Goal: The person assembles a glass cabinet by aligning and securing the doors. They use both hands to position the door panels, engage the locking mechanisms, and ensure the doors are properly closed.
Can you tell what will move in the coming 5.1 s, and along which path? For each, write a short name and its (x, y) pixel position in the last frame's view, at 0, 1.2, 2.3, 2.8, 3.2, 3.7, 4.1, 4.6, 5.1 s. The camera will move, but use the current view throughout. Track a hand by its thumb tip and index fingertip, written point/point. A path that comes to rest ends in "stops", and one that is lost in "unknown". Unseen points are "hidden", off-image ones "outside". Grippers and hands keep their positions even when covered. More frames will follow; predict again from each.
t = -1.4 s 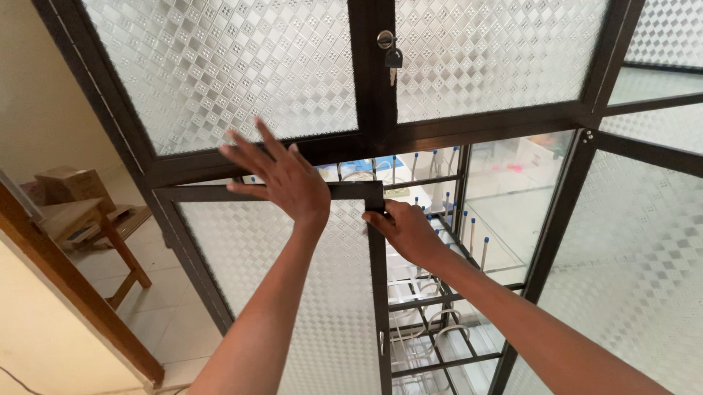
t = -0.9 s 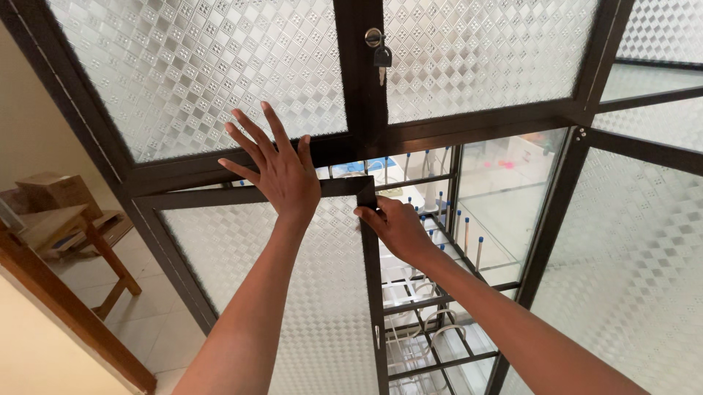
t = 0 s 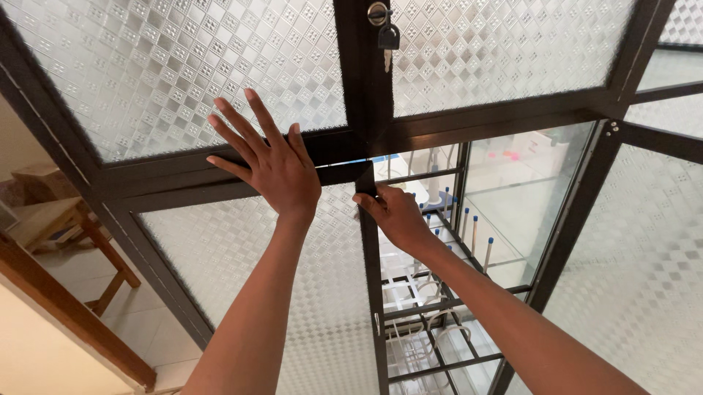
short black-framed glass door: (283, 298) (280, 302) (267, 309) (289, 309) (242, 308) stops
short black-framed glass door with lock: (632, 274) (632, 274) (632, 274) (632, 274) (632, 274) (632, 274) (653, 316) (692, 330) (682, 336)
left hand: (289, 123)/(252, 95) (280, 131)/(250, 101) (300, 194)/(271, 160) (326, 214)/(314, 167) (402, 211)/(394, 157) (536, 220)/(539, 164) outside outside outside
right hand: (353, 198)/(369, 216) (352, 195)/(364, 210) (334, 195)/(343, 207) (348, 191)/(368, 184) (423, 155)/(430, 159) (608, 163)/(621, 161) outside outside outside

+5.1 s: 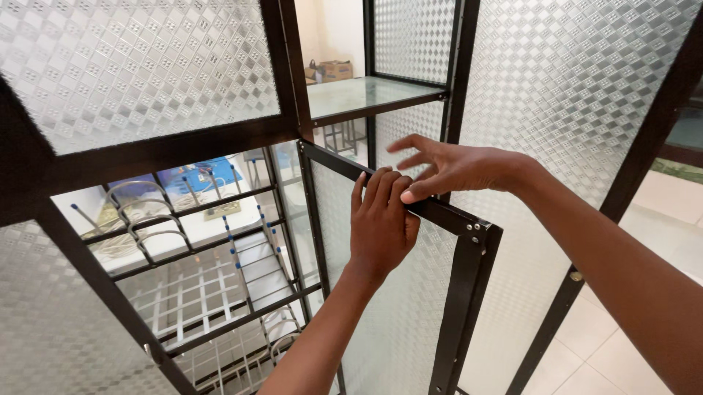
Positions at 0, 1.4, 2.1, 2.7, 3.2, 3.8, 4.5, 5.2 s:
short black-framed glass door with lock: (390, 302) (223, 341) (211, 312) (199, 307) (209, 303) (203, 301) (202, 299) (229, 291)
left hand: (407, 207)/(408, 181) (41, 286)/(23, 268) (43, 240)/(40, 231) (55, 231)/(26, 244) (94, 222)/(8, 179) (105, 217)/outside (107, 213)/outside (128, 278)/(116, 191)
right hand: (406, 199)/(399, 152) (86, 217)/(164, 235) (83, 242)/(139, 204) (95, 232)/(140, 192) (120, 219)/(93, 126) (126, 212)/(123, 135) (103, 226)/(135, 135) (143, 273)/(179, 226)

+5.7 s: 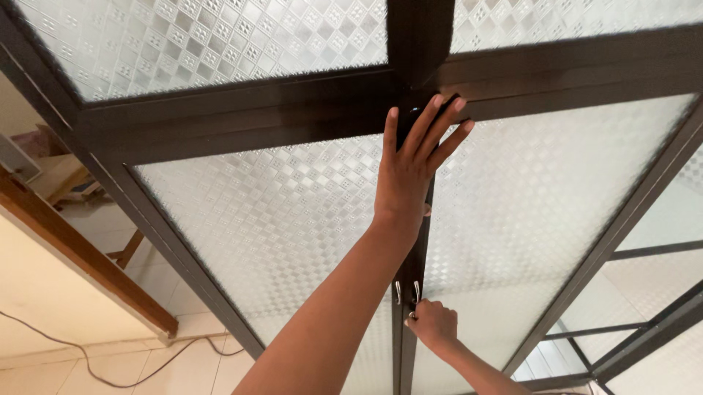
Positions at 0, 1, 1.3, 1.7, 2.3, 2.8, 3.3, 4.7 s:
short black-framed glass door with lock: (516, 250) (516, 267) (519, 275) (515, 279) (514, 273) (513, 273) (503, 272) (496, 242)
black-headed keys on a ring: (413, 316) (413, 329) (409, 330) (422, 340) (420, 344) (419, 342) (415, 338) (411, 321)
left hand: (427, 217)/(471, 123) (424, 212)/(477, 123) (421, 207)/(470, 123) (422, 205)/(465, 125) (426, 207)/(470, 126) (428, 207)/(473, 125) (415, 200)/(476, 124) (413, 190)/(451, 137)
right hand: (410, 321)/(423, 324) (405, 326)/(415, 342) (411, 323)/(412, 333) (415, 325)/(413, 338) (413, 322)/(413, 339) (412, 322)/(411, 341) (409, 321)/(412, 340) (450, 206)/(474, 169)

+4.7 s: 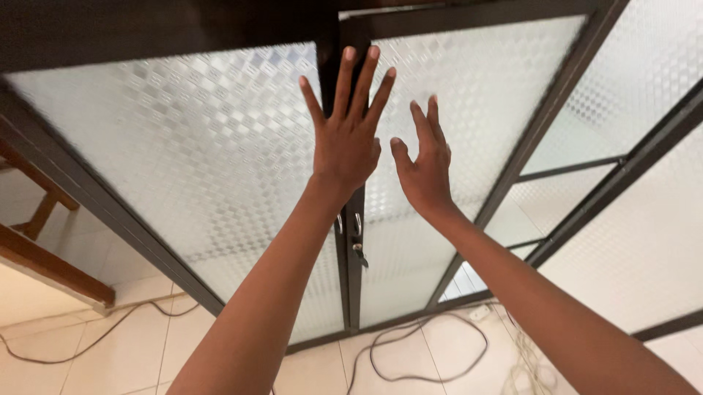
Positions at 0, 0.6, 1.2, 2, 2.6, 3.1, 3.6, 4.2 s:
tall black-framed glass door: (632, 241) (632, 241) (632, 241) (632, 241) (632, 241) outside outside outside
left hand: (356, 125)/(390, 66) (428, 109)/(470, 52) (549, 93)/(614, 27) (640, 108)/outside outside outside outside outside
right hand: (392, 141)/(413, 103) (489, 95)/(532, 51) (659, 75)/outside outside outside outside outside outside

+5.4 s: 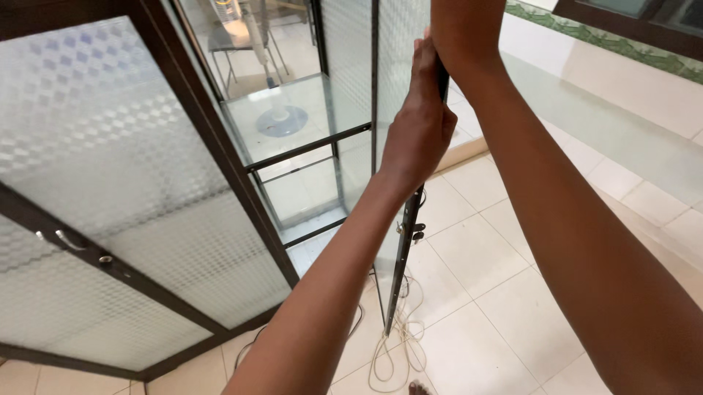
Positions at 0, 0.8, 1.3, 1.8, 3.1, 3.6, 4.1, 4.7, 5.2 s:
tall black-framed glass door: (404, 121) (323, 137) (257, 106) (232, 91) (202, 109) (211, 122) (229, 146) (226, 144) (224, 131)
black-headed keys on a ring: (418, 232) (418, 232) (418, 232) (418, 232) (418, 232) (418, 232) (418, 232) (204, 233) (187, 228)
left hand: (432, 110)/(426, 36) (330, 123)/(305, 71) (210, 136)/(191, 106) (144, 126)/(127, 106) (136, 118)/(37, 23) (147, 139)/(79, 55) (157, 153)/(118, 69) (165, 151)/(127, 68) (178, 157)/(129, 74)

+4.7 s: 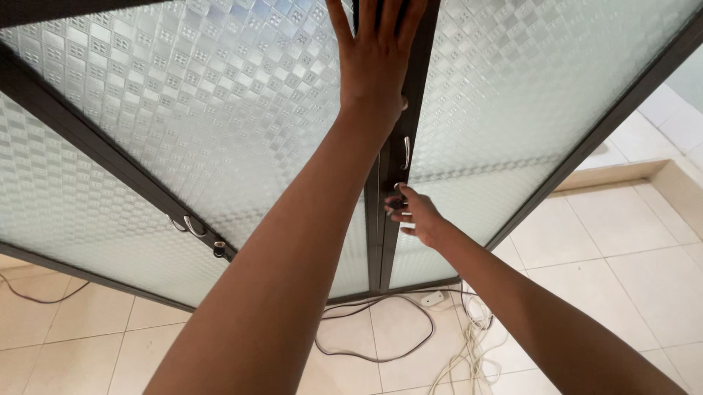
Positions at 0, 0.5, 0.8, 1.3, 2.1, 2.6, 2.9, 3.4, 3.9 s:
tall black-framed glass door: (516, 115) (524, 97) (536, 97) (539, 88) (529, 111) (520, 106) (524, 118) stops
black-headed keys on a ring: (395, 201) (399, 197) (407, 190) (413, 187) (420, 195) (422, 197) (444, 212) (444, 212) hidden
left hand: (396, 101)/outside (407, 110)/outside (409, 116)/(429, 7) (410, 117)/(431, 6) (411, 111)/(439, 5) (388, 109)/(435, 22) (355, 183)/(333, 100) (48, 234)/outside outside
right hand: (402, 186)/(394, 203) (394, 180)/(396, 196) (394, 178)/(395, 196) (392, 184)/(402, 202) (393, 183)/(402, 200) (396, 179)/(402, 193) (408, 172)/(408, 197) (226, 158)/(224, 158) outside

